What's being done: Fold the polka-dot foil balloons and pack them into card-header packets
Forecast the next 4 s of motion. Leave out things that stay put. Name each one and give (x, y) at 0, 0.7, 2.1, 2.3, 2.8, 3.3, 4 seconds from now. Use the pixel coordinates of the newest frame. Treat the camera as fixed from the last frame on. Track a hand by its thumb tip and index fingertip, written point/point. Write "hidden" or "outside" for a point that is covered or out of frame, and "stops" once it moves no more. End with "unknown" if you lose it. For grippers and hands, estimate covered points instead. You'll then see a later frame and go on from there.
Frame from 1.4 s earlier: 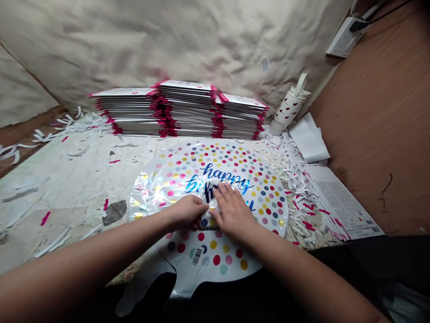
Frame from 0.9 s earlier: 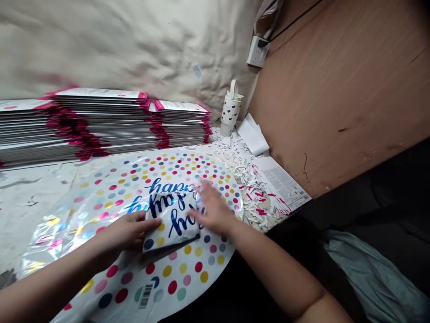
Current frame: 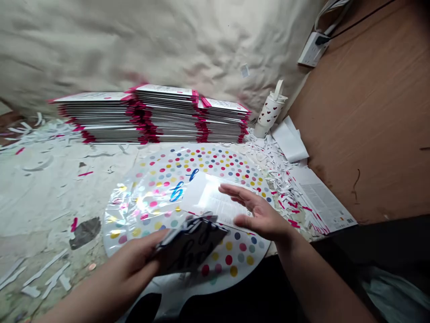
polka-dot foil birthday balloon: (191, 244) (247, 173) (200, 192) (200, 193) (208, 199) (203, 205) (201, 208)
white and pink card packet: hidden (227, 215) (198, 275) (197, 281) (203, 281) stops
left hand: (171, 258)/(185, 245) (234, 247)/(237, 219) (213, 223)/(218, 227) (213, 226)/(213, 225) (212, 236)/(216, 237) (212, 238)/(220, 232) (213, 239)/(223, 232)
right hand: (221, 230)/(215, 194) (249, 177)/(249, 173) (215, 195)/(214, 194) (213, 201)/(211, 196) (204, 200)/(206, 194) (197, 195)/(193, 192) (215, 204)/(211, 199)

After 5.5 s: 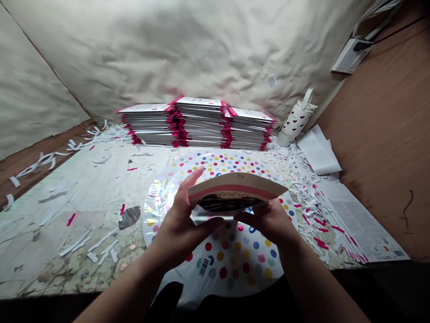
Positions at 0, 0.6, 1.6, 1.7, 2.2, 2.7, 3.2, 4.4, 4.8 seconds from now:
white and pink card packet: (234, 195) (235, 243) (237, 238) (231, 228) (213, 210) (210, 205) (204, 205) (233, 208) (154, 138)
left hand: (219, 218)/(201, 177) (217, 225)/(214, 243) (216, 224)/(215, 239) (215, 221)/(215, 234) (200, 243)/(215, 237) (206, 227)/(204, 225) (205, 227)/(207, 230) (205, 225)/(216, 209) (115, 160)/(116, 145)
right hand: (236, 218)/(235, 200) (232, 210)/(225, 213) (282, 195)/(279, 194) (273, 204)/(274, 187) (236, 239)/(225, 233) (230, 231)/(221, 220) (216, 241)/(208, 230) (247, 223)/(245, 187) (242, 184)/(243, 161)

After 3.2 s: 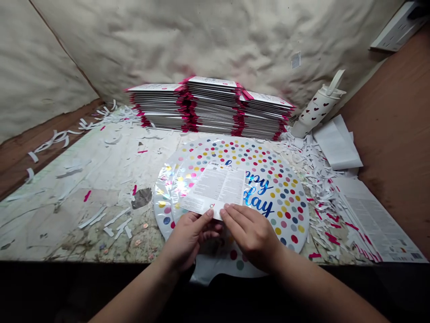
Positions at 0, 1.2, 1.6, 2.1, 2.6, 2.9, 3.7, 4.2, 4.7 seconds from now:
white and pink card packet: (216, 191) (252, 195) (170, 119) (154, 86) stops
polka-dot foil birthday balloon: (239, 190) (239, 190) (239, 190) (239, 190) (236, 191) (236, 191) (234, 186) (228, 186) (230, 167)
left hand: (217, 213)/(219, 216) (220, 211)/(231, 196) (127, 136)/(127, 119) (163, 89)/(167, 80) (227, 265)/(236, 272) (238, 239)/(227, 240) (168, 211)/(179, 187) (185, 228)/(205, 225) (183, 167)/(182, 174)
right hand: (229, 227)/(221, 215) (266, 212)/(267, 175) (262, 171)/(263, 146) (272, 225)/(264, 213) (272, 254)/(253, 242) (266, 288)/(251, 238) (247, 229)/(243, 237) (307, 230)/(292, 203) (290, 173)/(287, 177)

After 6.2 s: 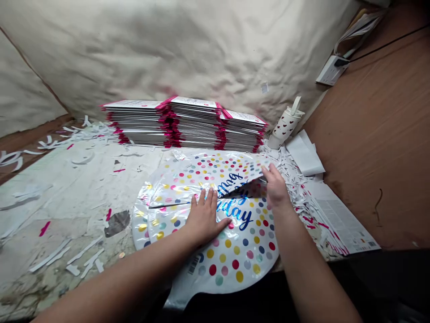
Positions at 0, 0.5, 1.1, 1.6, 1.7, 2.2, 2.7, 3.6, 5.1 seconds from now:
polka-dot foil birthday balloon: (212, 178) (189, 179) (188, 174) (215, 205) (210, 236) (215, 228) (212, 224) (204, 218) (225, 207)
left hand: (232, 220)/(217, 193) (203, 233)/(205, 231) (179, 225)/(178, 210) (169, 209)/(172, 202) (168, 204)/(171, 202) (193, 178)/(188, 172) (238, 219)/(244, 203) (225, 267)/(220, 229) (219, 212)/(210, 219)
right hand: (260, 167)/(269, 160) (181, 214)/(165, 195) (188, 185)/(184, 185) (235, 239)/(221, 230) (234, 270)/(217, 263) (238, 254)/(225, 256) (247, 239)/(241, 246) (229, 220)/(230, 199) (241, 197)/(240, 201)

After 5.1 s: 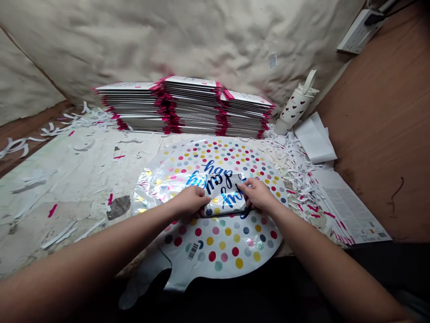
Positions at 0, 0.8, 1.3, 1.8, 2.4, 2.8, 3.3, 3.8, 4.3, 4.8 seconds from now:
polka-dot foil birthday balloon: (224, 195) (220, 187) (215, 176) (219, 191) (249, 156) (233, 175) (231, 180) (228, 187) (226, 201) (222, 162)
white and pink card packet: hidden hidden (362, 176) (255, 206) (239, 211) (215, 242) (218, 252) (219, 261) (218, 259) (225, 158)
left hand: (216, 199)/(207, 206) (217, 184)/(210, 184) (212, 177)/(208, 175) (206, 190)/(210, 191) (230, 242)/(234, 232) (230, 217)/(216, 205) (231, 213)/(221, 209) (227, 216)/(224, 220) (225, 213)/(226, 214) (214, 182)/(202, 145)
right hand: (240, 184)/(239, 189) (265, 184)/(273, 166) (363, 200)/(360, 189) (237, 198)/(233, 162) (251, 160)/(249, 157) (236, 176)/(236, 175) (240, 185)/(240, 184) (222, 187)/(224, 184) (223, 194)/(219, 193) (238, 175)/(233, 165)

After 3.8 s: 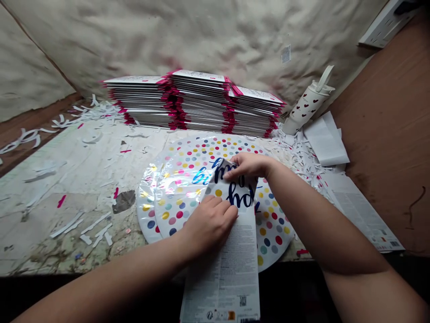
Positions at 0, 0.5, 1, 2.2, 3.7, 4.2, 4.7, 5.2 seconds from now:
polka-dot foil birthday balloon: (234, 187) (232, 202) (230, 162) hidden hidden hidden hidden hidden
white and pink card packet: (223, 262) (222, 262) (234, 157) (224, 218) (212, 186) (215, 178) (214, 182) (217, 174)
left hand: (233, 217)/(228, 221) (230, 214)/(231, 215) (221, 183)/(210, 143) (213, 206)/(210, 226) (211, 209)/(202, 206) (202, 203)/(200, 216) (205, 196)/(207, 202) (198, 195)/(198, 185)
right hand: (228, 186)/(230, 184) (228, 194)/(224, 193) (247, 176)/(242, 165) (223, 196)/(217, 198) (230, 208)/(233, 210) (224, 205)/(214, 193) (219, 214)/(213, 197) (232, 186)/(236, 171)

